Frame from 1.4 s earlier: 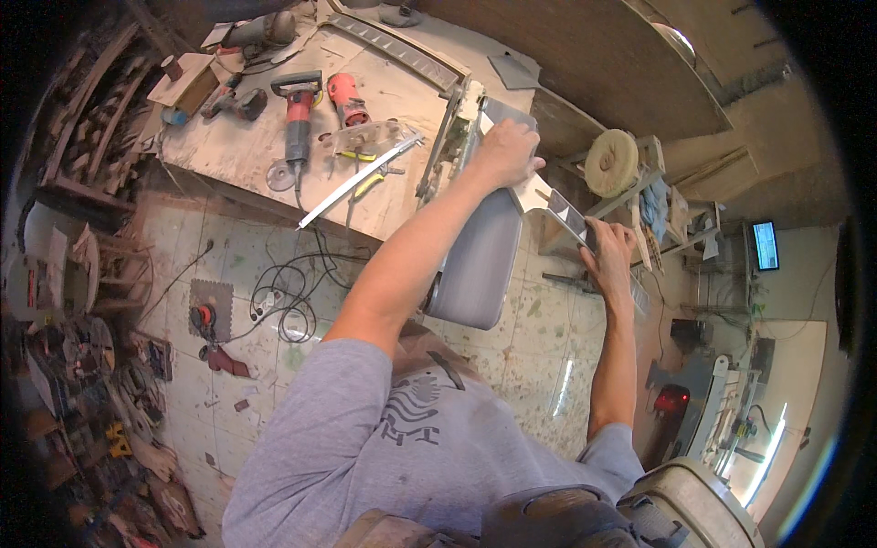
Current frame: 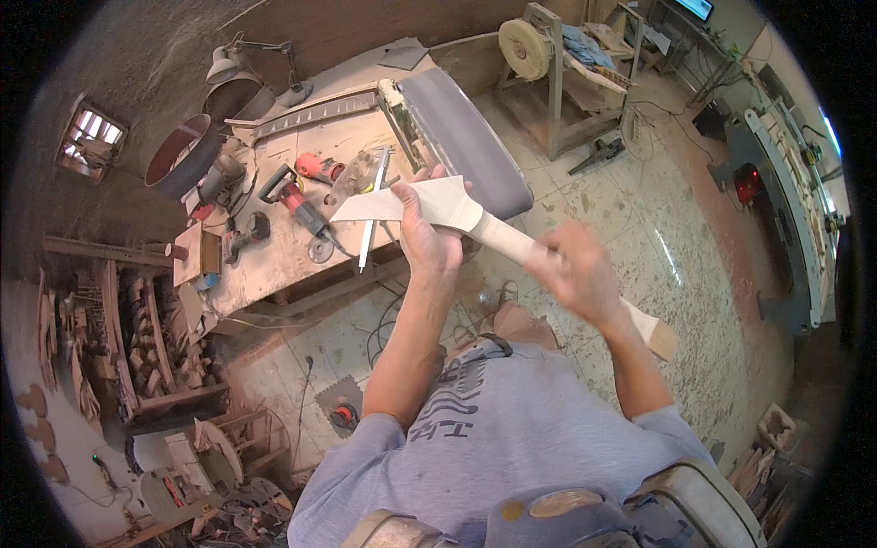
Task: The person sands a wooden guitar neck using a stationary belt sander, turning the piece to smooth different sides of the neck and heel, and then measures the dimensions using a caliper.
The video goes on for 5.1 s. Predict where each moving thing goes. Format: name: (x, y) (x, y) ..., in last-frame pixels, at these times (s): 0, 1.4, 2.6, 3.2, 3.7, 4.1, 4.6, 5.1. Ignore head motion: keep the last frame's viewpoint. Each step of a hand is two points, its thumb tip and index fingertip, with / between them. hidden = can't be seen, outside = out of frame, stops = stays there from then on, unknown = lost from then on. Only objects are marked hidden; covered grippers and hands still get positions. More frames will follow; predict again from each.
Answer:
wooden guitar neck: (518, 247) (571, 302) (573, 297) (573, 293) (574, 293) (574, 291) (581, 291) (580, 288)
left hand: (390, 187)/(422, 170) (444, 205)/(483, 187) (448, 206)/(480, 188) (452, 206)/(482, 187) (440, 215)/(483, 198) (449, 208)/(484, 190) (446, 210)/(486, 190) (454, 207)/(484, 190)
right hand: (526, 280)/(531, 255) (541, 308)/(581, 277) (540, 290)/(583, 269) (542, 293)/(581, 260) (541, 293)/(578, 264) (542, 292)/(579, 264) (543, 296)/(585, 265) (543, 289)/(579, 260)

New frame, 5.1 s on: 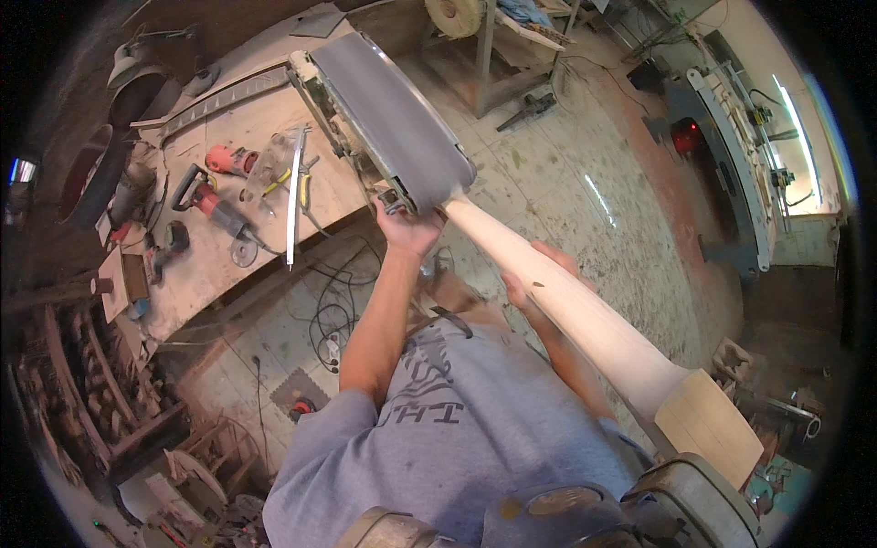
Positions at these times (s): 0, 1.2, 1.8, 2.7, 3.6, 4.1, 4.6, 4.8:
left hand: (381, 189)/(413, 165) (368, 190)/(413, 166) (378, 186)/(414, 163) (384, 181)/(411, 160) (364, 195)/(412, 169) (365, 195)/(412, 169) (372, 187)/(410, 164) (378, 184)/(414, 164)
right hand: (496, 278)/(533, 243) (502, 272)/(538, 243) (490, 274)/(529, 239) (487, 262)/(525, 235) (499, 272)/(537, 243) (494, 269)/(535, 238) (491, 261)/(531, 230) (498, 269)/(536, 239)

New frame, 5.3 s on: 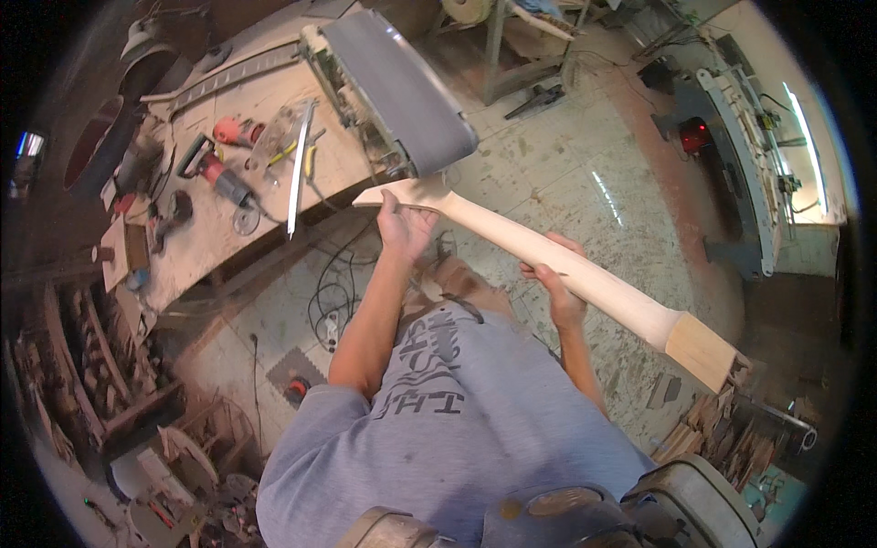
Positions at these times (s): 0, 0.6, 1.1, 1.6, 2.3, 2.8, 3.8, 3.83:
wooden guitar neck: (528, 245) (515, 253) (531, 239) (523, 240) (535, 234) (540, 222) (472, 229) (466, 226)
left hand: (382, 187)/(415, 175) (370, 210)/(409, 194) (391, 162)/(420, 149) (391, 165)/(414, 150) (387, 161)/(419, 148) (390, 156)/(423, 145) (300, 216)/(330, 180) (293, 213)/(327, 174)
right hand: (538, 267)/(549, 236) (551, 290)/(558, 254) (510, 251)/(549, 219) (485, 245)/(533, 213) (505, 238)/(542, 208) (515, 227)/(545, 203) (544, 247)/(530, 227) (540, 250)/(525, 227)

